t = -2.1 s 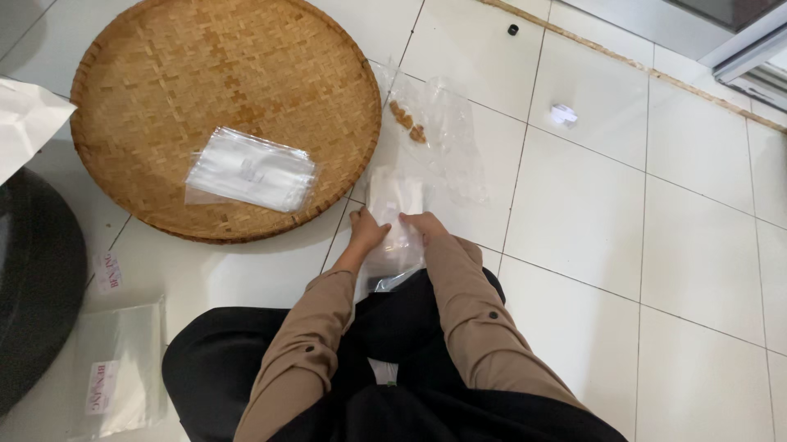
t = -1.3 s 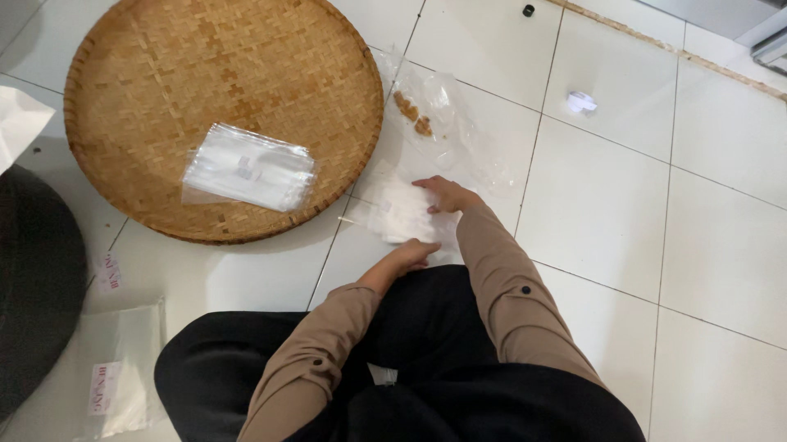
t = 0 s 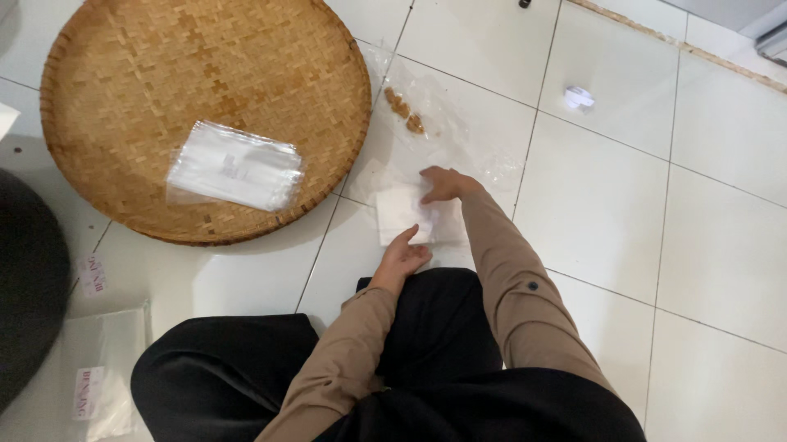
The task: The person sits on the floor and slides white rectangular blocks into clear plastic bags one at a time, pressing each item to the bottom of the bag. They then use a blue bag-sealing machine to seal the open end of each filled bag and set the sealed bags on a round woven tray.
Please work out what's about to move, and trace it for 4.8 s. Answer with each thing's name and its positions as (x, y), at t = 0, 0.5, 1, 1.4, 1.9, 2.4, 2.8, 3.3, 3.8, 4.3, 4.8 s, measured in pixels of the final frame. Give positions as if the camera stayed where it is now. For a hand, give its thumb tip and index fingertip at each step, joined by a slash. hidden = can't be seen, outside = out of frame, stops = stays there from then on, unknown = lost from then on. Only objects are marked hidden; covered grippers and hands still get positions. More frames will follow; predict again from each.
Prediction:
stack of clear plastic bags: (416, 215) (428, 220) (408, 209) (356, 197) (353, 249) (355, 249) (346, 255) (351, 253) (350, 255) (336, 254) (348, 250)
single flat clear plastic bag: hidden hidden hidden (407, 240) (404, 199) (405, 210) (380, 219) (403, 223) (395, 233) (383, 234) (387, 234)
left hand: (425, 218)/(424, 226) (446, 246)/(439, 219) (432, 237)/(427, 222) (365, 214)/(363, 190) (338, 243)/(358, 222) (342, 246)/(364, 225) (345, 242)/(352, 221) (339, 246)/(357, 222) (343, 244)/(358, 221) (344, 230)/(356, 207) (344, 238)/(356, 213)
right hand: (415, 207)/(414, 168) (436, 227)/(445, 189) (435, 234)/(434, 211) (378, 220)/(390, 191) (409, 218)/(442, 181) (412, 205)/(429, 183) (383, 226)/(411, 196) (411, 203)/(413, 197) (400, 194)/(398, 189) (394, 250)/(406, 206) (398, 233)/(400, 213)

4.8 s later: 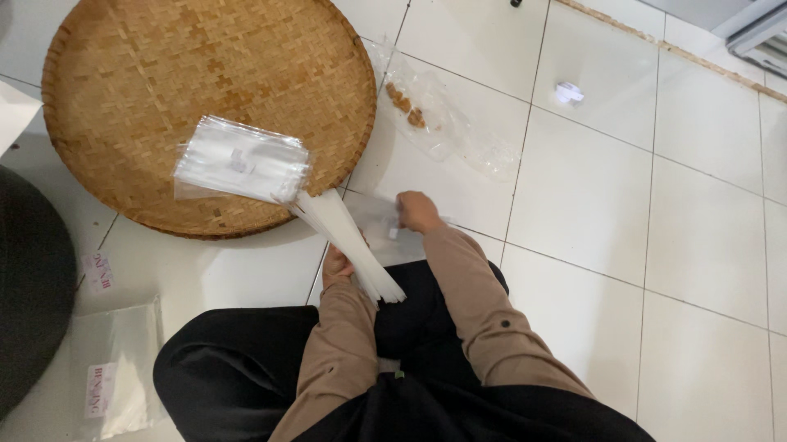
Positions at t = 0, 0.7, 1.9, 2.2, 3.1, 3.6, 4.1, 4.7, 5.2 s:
stack of clear plastic bags: (352, 243) (364, 231) (449, 155) (446, 189) (446, 173) (445, 172) (440, 167) (447, 168) (441, 177)
single flat clear plastic bag: (387, 228) (396, 180) hidden hidden hidden hidden hidden hidden hidden
left hand: (349, 231)/(358, 207) (362, 224)/(362, 203) (435, 171)/(416, 149) (419, 194)/(416, 161) (430, 199)/(417, 153) (427, 194)/(418, 159) (428, 190)/(421, 161) (431, 185)/(427, 159) (429, 189)/(428, 158)
right hand: (398, 227)/(399, 207) (420, 186)/(414, 175) (442, 170)/(450, 160) (439, 187)/(454, 173) (433, 194)/(449, 170) (430, 199)/(453, 164) (415, 185)/(454, 130) (468, 177)/(444, 140) (464, 183)/(448, 156)

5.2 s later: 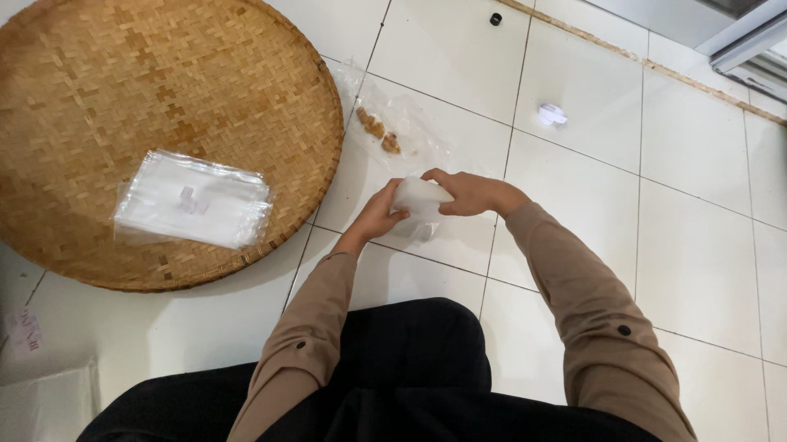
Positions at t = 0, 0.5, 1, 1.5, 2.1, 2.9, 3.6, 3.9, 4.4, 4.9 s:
stack of clear plastic bags: (421, 204) (442, 237) (448, 233) (472, 258) (456, 259) (462, 250) (495, 262) (541, 296) (508, 289) (493, 269)
long crinkled clear plastic wrapper: (440, 150) (440, 150) (440, 150) (440, 150) (440, 150) (440, 150) (440, 150) (440, 150) (432, 166) (391, 206)
left hand: (408, 215)/(407, 183) (419, 225)/(414, 175) (435, 262)/(414, 235) (450, 260)/(450, 231) (447, 252)/(424, 227) (456, 253)/(435, 239) (507, 286)/(473, 252) (514, 216)/(514, 192) (441, 184)/(458, 172) (417, 217)/(446, 184)
right hand: (444, 211)/(427, 182) (476, 229)/(472, 210) (487, 280)/(487, 264) (469, 322)/(481, 292) (475, 292)/(490, 245) (458, 320)/(472, 273) (468, 294)/(481, 275) (517, 317)/(531, 298) (489, 320)/(502, 294) (481, 306)/(492, 267)

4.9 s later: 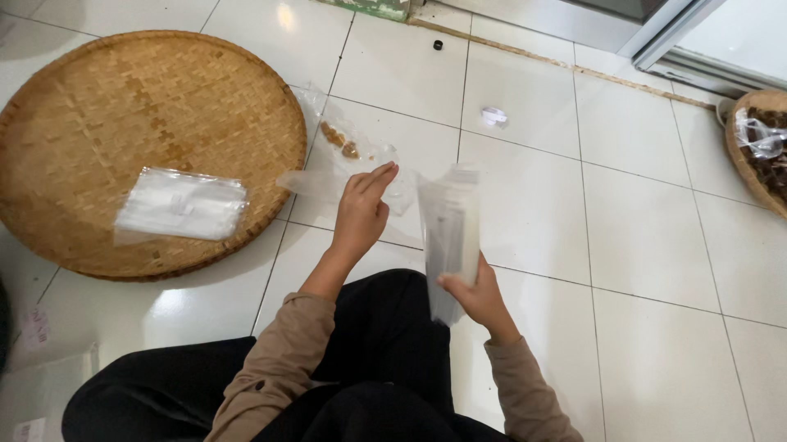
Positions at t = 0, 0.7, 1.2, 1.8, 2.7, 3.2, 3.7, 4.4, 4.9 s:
stack of clear plastic bags: (450, 246) (404, 278) (378, 282) (363, 262) (393, 244) (397, 249) (351, 312) (352, 381) (350, 391)
long crinkled clear plastic wrapper: (344, 187) (297, 223) (226, 173) (332, 206) (296, 114) (247, 161) (287, 221) (345, 309) (345, 309)
left hand: (376, 204)/(394, 170) (295, 220)/(299, 191) (202, 210)/(213, 194) (307, 226)/(320, 194) (317, 208)/(347, 176) (351, 226)/(327, 184) (330, 308)/(351, 300) (323, 355)/(365, 346) (335, 356)/(361, 357)
right hand: (441, 278)/(450, 245) (399, 326)/(406, 279) (373, 335)/(378, 290) (372, 320)/(380, 279) (400, 285)/(408, 243) (388, 292)/(396, 254) (338, 421)/(337, 331) (424, 369)/(394, 372) (412, 415)/(368, 406)

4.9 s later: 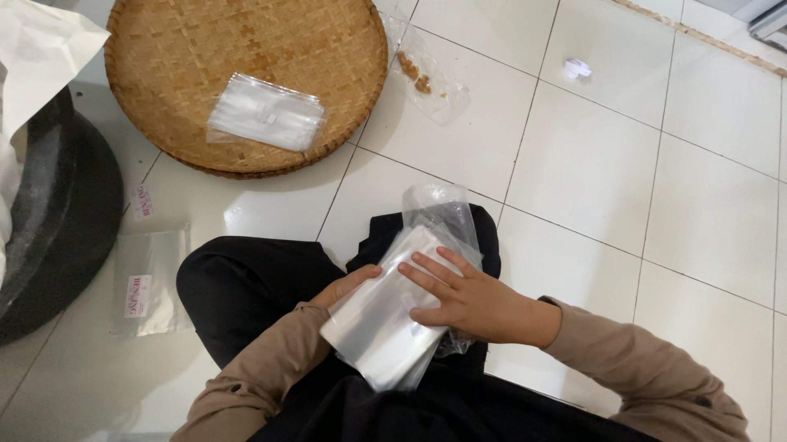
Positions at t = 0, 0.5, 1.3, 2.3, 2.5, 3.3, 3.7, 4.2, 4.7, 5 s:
stack of clear plastic bags: (396, 307) (403, 330) (409, 341) (394, 291) (411, 217) (451, 174) (438, 192) (459, 170) (448, 214) (429, 217)
long crinkled clear plastic wrapper: (443, 221) (443, 221) (443, 221) (440, 209) (359, 147) (369, 73) (387, 74) (371, 97) (388, 71) (452, 114)
left hand: (384, 276)/(404, 284) (398, 306)/(418, 312) (410, 326)/(434, 320) (380, 220)/(420, 253) (353, 150)/(345, 132) (391, 127)/(415, 95) (421, 130)/(430, 91) (402, 149)/(430, 109) (413, 145)/(422, 105) (431, 163)/(449, 130)
right hand: (452, 334)/(417, 317) (472, 357)/(416, 335) (456, 352)/(419, 335) (412, 283)/(401, 283) (453, 235)/(435, 217) (450, 228)/(477, 187) (438, 245)/(449, 201) (474, 217)/(478, 182) (452, 271)/(450, 220) (445, 269)/(441, 214)

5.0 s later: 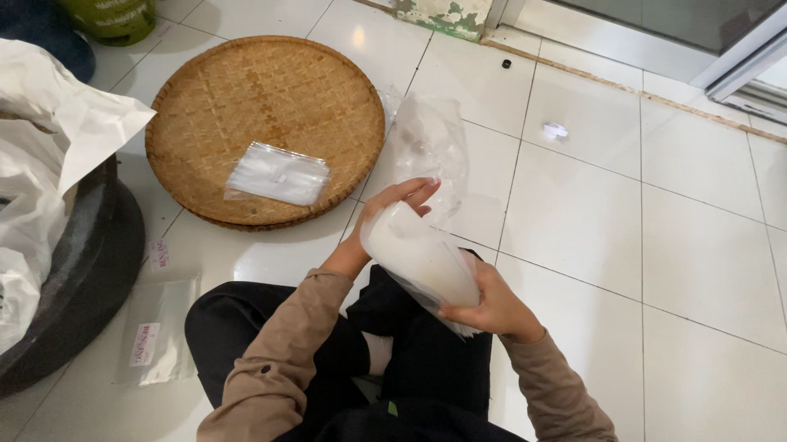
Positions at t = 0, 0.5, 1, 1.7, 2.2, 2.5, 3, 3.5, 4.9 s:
stack of clear plastic bags: (424, 260) (449, 249) (454, 252) (448, 292) (452, 272) (458, 246) (445, 236) (460, 229) (436, 226)
long crinkled clear plastic wrapper: (428, 160) (375, 147) (386, 162) (358, 152) (340, 151) (320, 146) (311, 132) (282, 170) (260, 189)
left hand: (425, 212)/(438, 181) (393, 196)/(410, 163) (392, 212)/(432, 183) (414, 209)/(408, 181) (389, 218)/(405, 192) (408, 244)/(432, 201) (423, 228)/(421, 210) (425, 214)/(431, 194) (361, 182)/(377, 168)
right hand: (442, 310)/(435, 258) (461, 301)/(465, 250) (489, 281)/(475, 249) (469, 332)/(449, 273) (459, 318)/(452, 272) (461, 292)/(471, 242) (459, 281)/(460, 243) (445, 252)/(462, 228) (446, 231)/(440, 222)

